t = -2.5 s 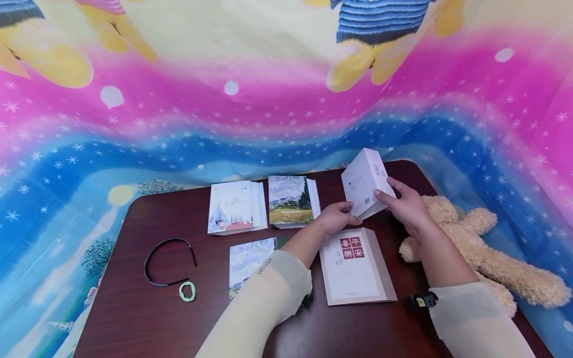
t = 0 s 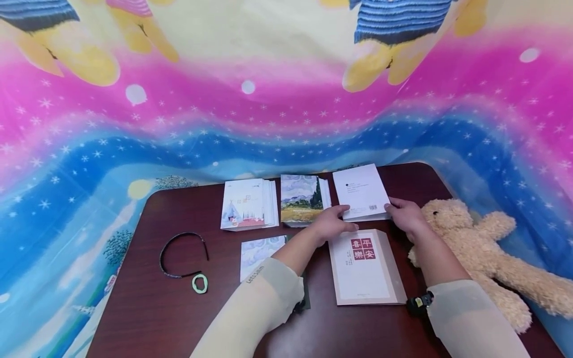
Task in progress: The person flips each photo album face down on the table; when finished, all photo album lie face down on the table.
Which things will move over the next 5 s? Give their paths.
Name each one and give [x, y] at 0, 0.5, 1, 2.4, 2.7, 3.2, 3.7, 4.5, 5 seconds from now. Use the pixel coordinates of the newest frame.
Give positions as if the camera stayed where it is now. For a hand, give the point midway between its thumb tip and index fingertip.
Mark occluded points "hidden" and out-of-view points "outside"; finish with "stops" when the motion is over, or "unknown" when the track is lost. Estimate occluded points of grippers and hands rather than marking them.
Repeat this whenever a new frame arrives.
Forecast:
left hand: [358, 217] [360, 216] [360, 214] [332, 203] [322, 201] [302, 199] [292, 198] stops
right hand: [391, 200] [392, 198] [395, 191] [346, 192] [336, 195] [327, 199] [323, 199] [320, 201] [319, 202]

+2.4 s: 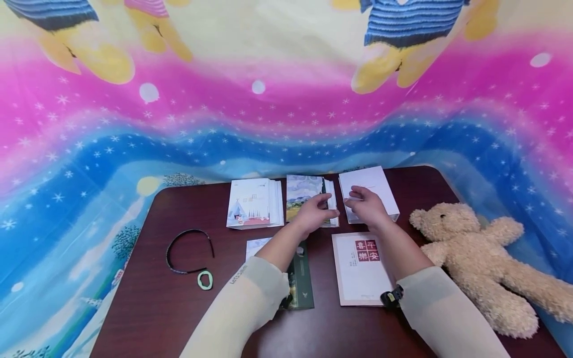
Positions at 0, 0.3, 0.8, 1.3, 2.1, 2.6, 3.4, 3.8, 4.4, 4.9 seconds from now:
left hand: [338, 203] [328, 202] [308, 199] [298, 198] [298, 205] [300, 202] [300, 195] [302, 193] [308, 191] [312, 192]
right hand: [352, 193] [341, 196] [332, 200] [329, 200] [326, 202] [324, 202] [318, 203] [315, 204] [313, 193] [314, 186]

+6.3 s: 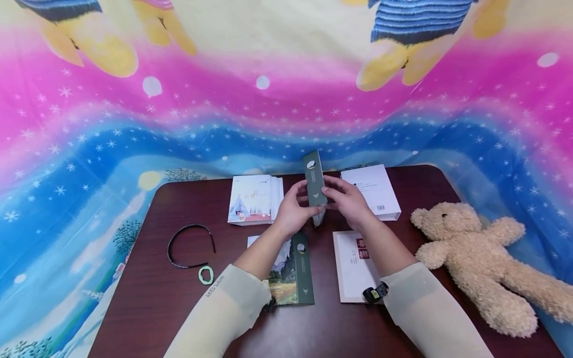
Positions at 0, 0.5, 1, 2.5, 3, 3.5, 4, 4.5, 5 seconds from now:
green photo album with landscape painting cover: [315, 185] [319, 185] [323, 186] [326, 189] [321, 191] [316, 192] [313, 194] stops
left hand: [318, 193] [321, 198] [322, 205] [322, 210] [316, 209] [309, 209] stops
right hand: [326, 182] [331, 181] [337, 182] [351, 190] [346, 193] [341, 196] [339, 200] [335, 204] [334, 206]

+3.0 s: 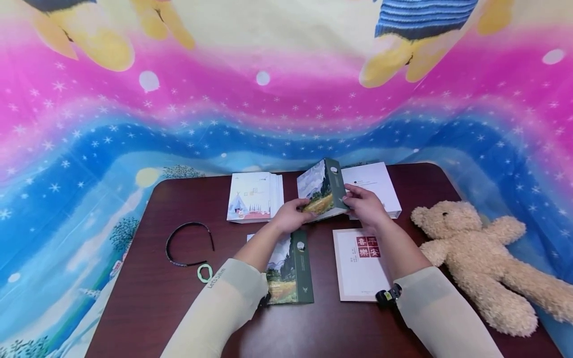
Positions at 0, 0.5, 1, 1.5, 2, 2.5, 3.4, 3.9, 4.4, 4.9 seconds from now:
green photo album with landscape painting cover: [321, 189] [316, 190] [313, 192] stops
left hand: [316, 208] [309, 207] [306, 206] [305, 205] [306, 207] [305, 207] [301, 206] [295, 205] [287, 204] [275, 202]
right hand: [347, 191] [341, 194] [339, 198] [335, 202] [334, 204] [332, 204] [326, 197] [314, 198] [303, 203] [292, 206]

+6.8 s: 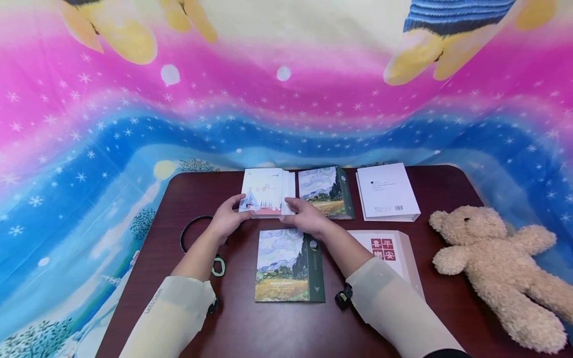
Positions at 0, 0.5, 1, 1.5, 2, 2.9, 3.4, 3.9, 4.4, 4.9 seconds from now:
white and pale blue illustrated photo album: [267, 193] [261, 194] [258, 192] [258, 189] [257, 185] [257, 181] [261, 180] stops
left hand: [251, 203] [243, 202] [242, 199] [245, 197] [249, 195] [256, 191] [258, 187] [258, 187] [258, 189] [262, 192]
right hand: [285, 209] [280, 208] [277, 209] [273, 208] [266, 205] [265, 202] [264, 195] [266, 187] [269, 186] [274, 188]

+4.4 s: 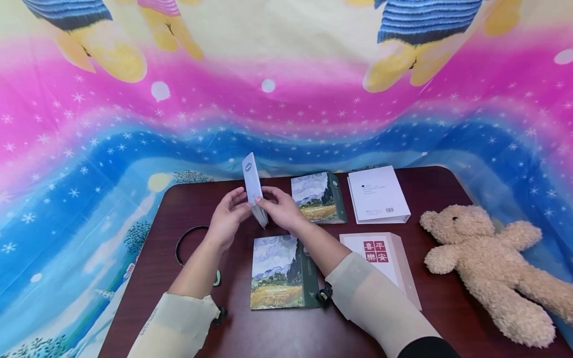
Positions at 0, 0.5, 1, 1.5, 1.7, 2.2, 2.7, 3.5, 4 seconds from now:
white and pale blue illustrated photo album: [254, 187] [256, 188] [260, 189] [265, 189] [267, 189] [270, 189] [273, 191] [268, 195] [261, 199]
left hand: [250, 197] [254, 199] [258, 202] [261, 201] [262, 202] [267, 206] [268, 211] [258, 215] [249, 217]
right hand: [260, 193] [265, 195] [270, 192] [275, 190] [278, 190] [286, 191] [292, 193] [288, 201] [284, 207]

